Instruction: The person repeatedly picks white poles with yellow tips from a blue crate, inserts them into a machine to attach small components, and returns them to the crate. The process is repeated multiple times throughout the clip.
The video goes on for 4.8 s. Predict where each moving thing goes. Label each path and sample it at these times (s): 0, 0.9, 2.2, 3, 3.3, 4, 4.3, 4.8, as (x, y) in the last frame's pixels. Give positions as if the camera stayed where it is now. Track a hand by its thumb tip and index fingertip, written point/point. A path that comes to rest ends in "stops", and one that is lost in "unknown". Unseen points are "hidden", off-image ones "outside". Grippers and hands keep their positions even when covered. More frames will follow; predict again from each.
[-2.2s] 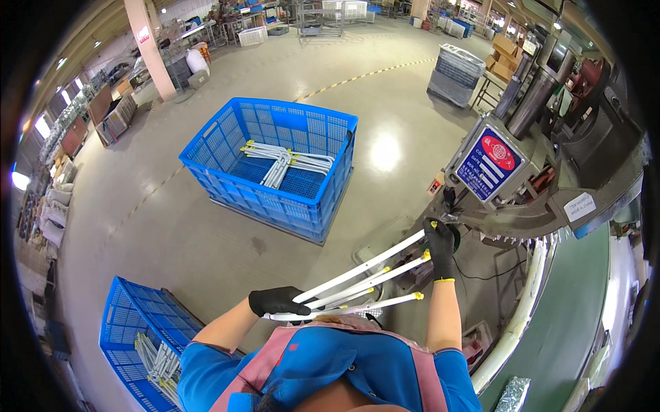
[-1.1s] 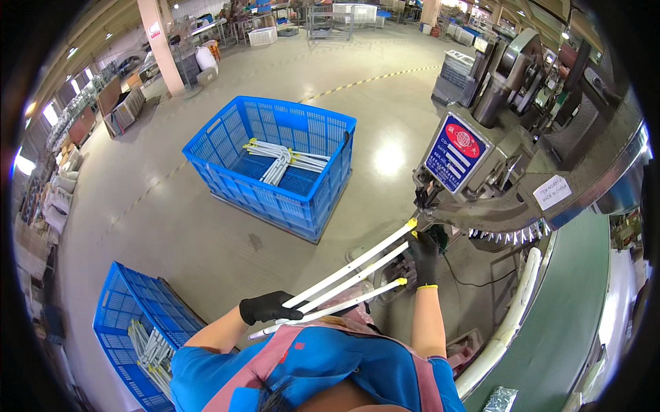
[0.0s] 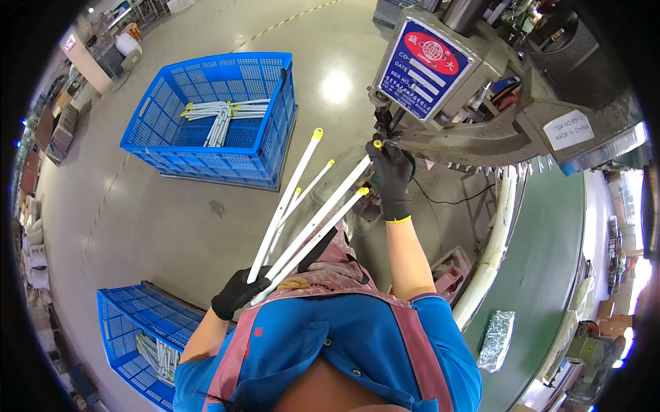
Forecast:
bundle of white U-shaped poles with yellow tips: (306, 229) (304, 226) (302, 227) (302, 211) (284, 206) (292, 212) (285, 210) (283, 210)
left hand: (269, 282)/(272, 272) (256, 281)/(263, 278) (259, 287)/(265, 268) (257, 283)/(263, 268) (248, 274)/(255, 262) (250, 282)/(255, 271) (255, 273)/(258, 265) (255, 269)/(259, 257)
right hand: (371, 148)/(374, 143) (364, 139)/(360, 138) (377, 172)/(376, 168) (393, 159)/(390, 150) (389, 152)/(386, 148) (360, 148)/(360, 141) (376, 159)/(376, 147) (373, 147)/(374, 144)

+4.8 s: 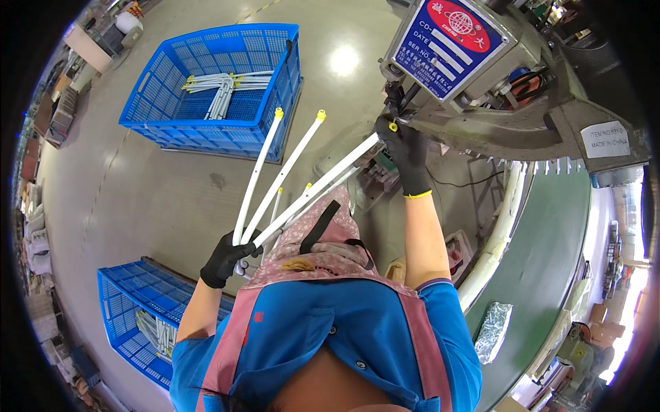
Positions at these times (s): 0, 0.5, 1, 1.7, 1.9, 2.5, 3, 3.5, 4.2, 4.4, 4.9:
bundle of white U-shaped poles with yellow tips: (284, 187) (273, 191) (271, 197) (173, 223) (143, 260) (138, 394) (172, 402) (192, 390) hidden hidden hidden
left hand: (253, 248)/(257, 236) (238, 246)/(241, 238) (244, 247)/(247, 239) (182, 249)/(183, 222) (146, 267)/(141, 231) outside/(91, 385) outside outside (180, 283)/(182, 285) (203, 267)/(205, 269) (194, 179)/(196, 178)
right hand: (382, 124)/(383, 121) (368, 126)/(366, 135) (384, 155)/(385, 152) (333, 200)/(329, 199) (311, 209)/(308, 210) (184, 384)/(180, 382) (187, 379)/(188, 377) (206, 377)/(196, 375) (265, 239)/(273, 235) (291, 212)/(301, 212) (268, 153)/(279, 149)

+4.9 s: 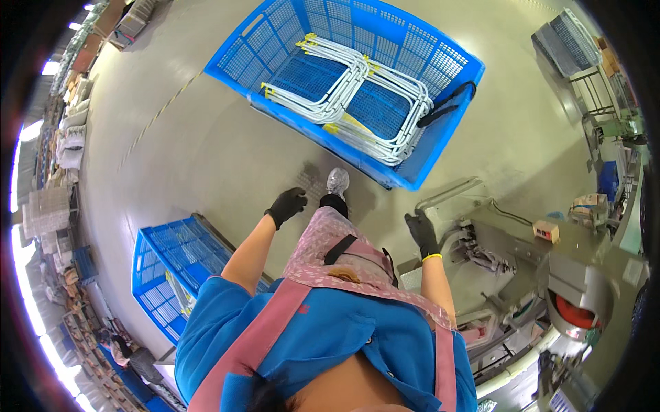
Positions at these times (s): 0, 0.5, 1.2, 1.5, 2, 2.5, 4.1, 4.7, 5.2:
bundle of white U-shaped poles with yellow tips: (342, 91) (342, 91) (348, 99) (375, 107) (404, 39) (506, 176) (413, 327) (442, 349) (451, 337)
left hand: (304, 200)/(306, 196) (339, 125)/(332, 117) (337, 133)/(333, 130) (364, 138)/(361, 136) (386, 80)/(397, 76) (440, 279)/(450, 259) (346, 353)/(361, 330) (385, 371)/(400, 351) (394, 351)/(402, 334)
right hand: (405, 217)/(414, 211) (436, 177)/(452, 181) (437, 177)/(452, 181) (434, 180)/(450, 184) (427, 168)/(442, 175) (580, 165)/(544, 111) (476, 339)/(492, 332) (519, 335)/(527, 325) (527, 323)/(533, 314)

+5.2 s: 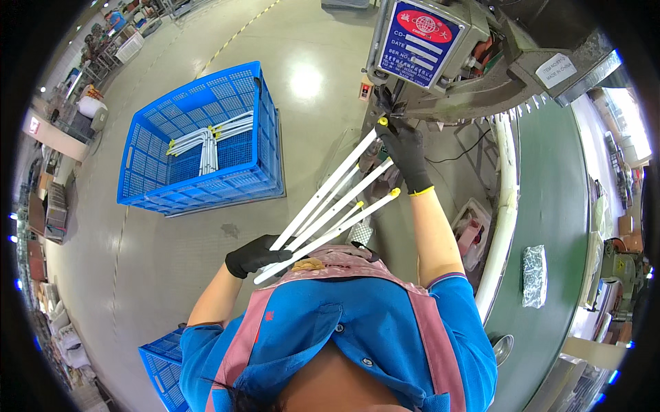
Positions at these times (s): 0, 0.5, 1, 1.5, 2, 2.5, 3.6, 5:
left hand: (290, 257)/(298, 245) (294, 256)/(301, 245) (292, 259)/(299, 256) (302, 263)/(309, 251) (300, 262)/(306, 252) (306, 264)/(311, 255) (312, 262)/(312, 254) (301, 273)/(304, 260)
right hand: (379, 129)/(383, 122) (381, 129)/(386, 122) (378, 129)/(380, 126) (381, 153)/(386, 147) (377, 143)/(378, 135) (380, 142)/(381, 137) (364, 117)/(369, 117) (382, 142)/(382, 138)

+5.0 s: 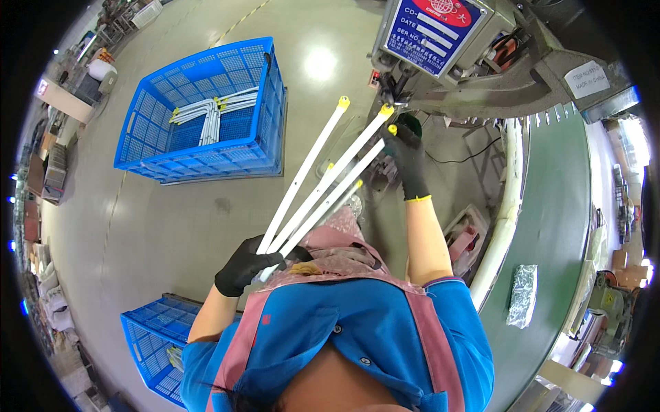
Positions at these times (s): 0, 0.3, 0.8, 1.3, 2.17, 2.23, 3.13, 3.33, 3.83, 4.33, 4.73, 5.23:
bundle of white U-shaped poles with yellow tips: (320, 191) (311, 187) (307, 190) (310, 191) (259, 179) (256, 176) (316, 190) (315, 186) (368, 202) (334, 197) (319, 196) (316, 182)
left hand: (281, 259)/(286, 245) (279, 256)/(283, 241) (280, 259)/(285, 245) (279, 259)/(283, 248) (260, 216)/(264, 183) (257, 203)/(261, 167) (186, 187)/(217, 161) (216, 208)/(253, 203) (320, 221)/(328, 215) (295, 233)/(305, 224) (276, 232)/(286, 219) (266, 216)/(274, 211)
right hand: (385, 132)/(385, 128) (382, 114)/(383, 108) (378, 118)/(378, 110) (378, 131)/(376, 129) (352, 205)/(344, 208) (346, 216)/(333, 222) (430, 188)/(413, 168) (423, 167)/(405, 148) (285, 222)/(280, 218) (394, 180)/(387, 164) (392, 121)/(397, 116) (384, 118)/(389, 108)

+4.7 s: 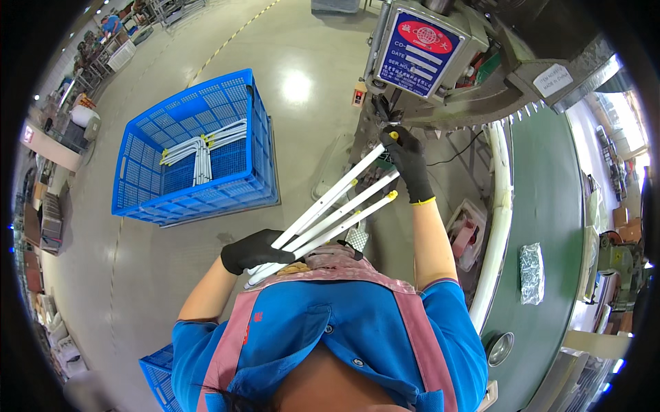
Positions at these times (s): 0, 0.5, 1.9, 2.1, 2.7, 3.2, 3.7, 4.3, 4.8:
bundle of white U-shaped poles with yellow tips: (328, 218) (323, 206) (329, 217) (328, 217) (326, 212) (324, 211) (321, 218) (324, 215) (313, 216)
left hand: (294, 258)/(300, 245) (281, 244)/(287, 239) (304, 262)/(307, 257) (305, 262)/(309, 258) (300, 263)/(303, 257) (297, 263)/(300, 259) (300, 275)/(302, 269) (299, 281)/(304, 270) (298, 282)/(299, 265)
right hand: (384, 137)/(387, 131) (375, 136)/(378, 125) (378, 156)/(378, 149) (378, 156)/(378, 149) (379, 139)/(381, 131) (368, 131)/(367, 128) (357, 140)/(358, 137) (369, 168)/(370, 168) (379, 135)/(379, 130)

